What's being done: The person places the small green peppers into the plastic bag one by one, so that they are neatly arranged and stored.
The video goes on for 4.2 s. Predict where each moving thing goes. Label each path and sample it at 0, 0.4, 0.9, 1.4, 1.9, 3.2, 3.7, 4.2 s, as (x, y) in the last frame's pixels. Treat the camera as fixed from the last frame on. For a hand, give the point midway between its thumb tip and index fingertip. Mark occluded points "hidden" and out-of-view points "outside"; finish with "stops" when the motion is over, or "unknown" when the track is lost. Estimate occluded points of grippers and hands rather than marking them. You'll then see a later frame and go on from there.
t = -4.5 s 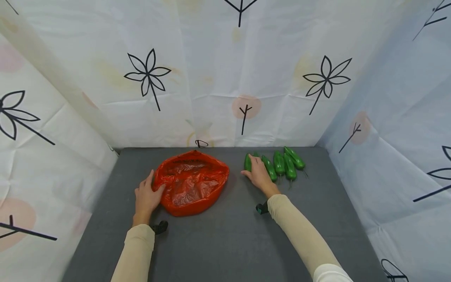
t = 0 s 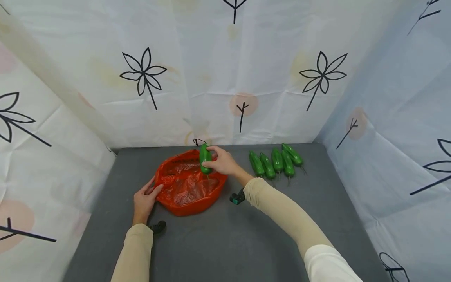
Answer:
small green pepper: (206, 159) (195, 162) (187, 168) (180, 175) (179, 178) (176, 183) stops
right hand: (203, 156) (192, 160) (183, 166) (178, 172) (177, 174) (174, 178) (172, 174) (173, 169)

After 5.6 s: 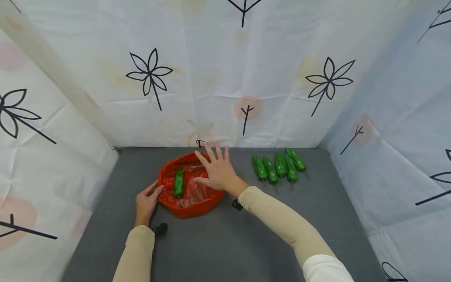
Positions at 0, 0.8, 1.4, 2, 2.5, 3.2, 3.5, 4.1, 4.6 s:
right hand: (193, 166) (211, 163) unknown

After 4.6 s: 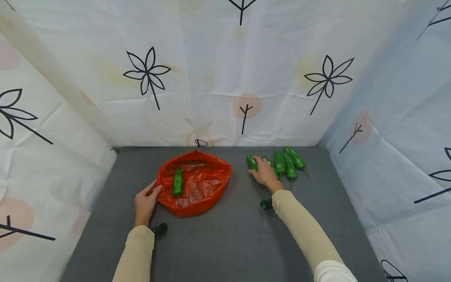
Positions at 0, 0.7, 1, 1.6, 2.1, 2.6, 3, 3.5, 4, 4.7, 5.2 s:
small green pepper: (252, 164) (251, 165) (248, 164) (242, 159) (233, 155) (221, 154) (215, 155) (206, 160) (199, 164) (193, 170) (188, 174)
right hand: (250, 164) (248, 162) (246, 159) (240, 154) (232, 150) (220, 149) (214, 149) (203, 152) (196, 157) (189, 164) (185, 169)

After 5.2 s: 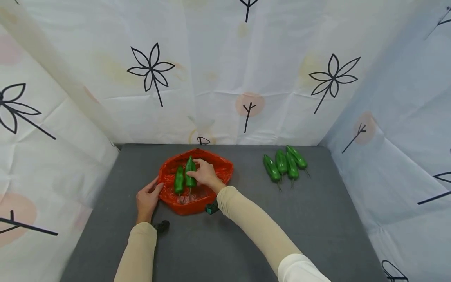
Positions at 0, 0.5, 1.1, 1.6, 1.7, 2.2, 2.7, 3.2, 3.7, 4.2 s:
right hand: (188, 167) (188, 168) (188, 170) (187, 172) (188, 172) (192, 162) (192, 156) unknown

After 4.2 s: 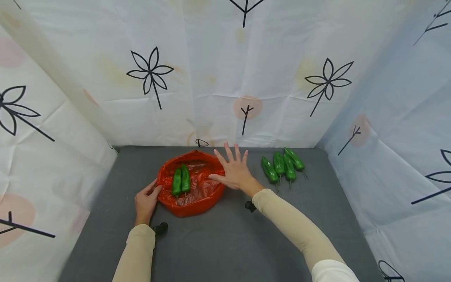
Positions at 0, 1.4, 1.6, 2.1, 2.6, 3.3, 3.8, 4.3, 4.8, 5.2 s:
small green pepper: (269, 169) (269, 169) (269, 169) (269, 169) (269, 169) (266, 168) (265, 172) (263, 171) (257, 172) (249, 170)
right hand: (211, 163) (238, 171) (243, 172) (253, 173) (257, 173) (261, 165) (263, 166) (262, 165) (255, 166) (247, 162)

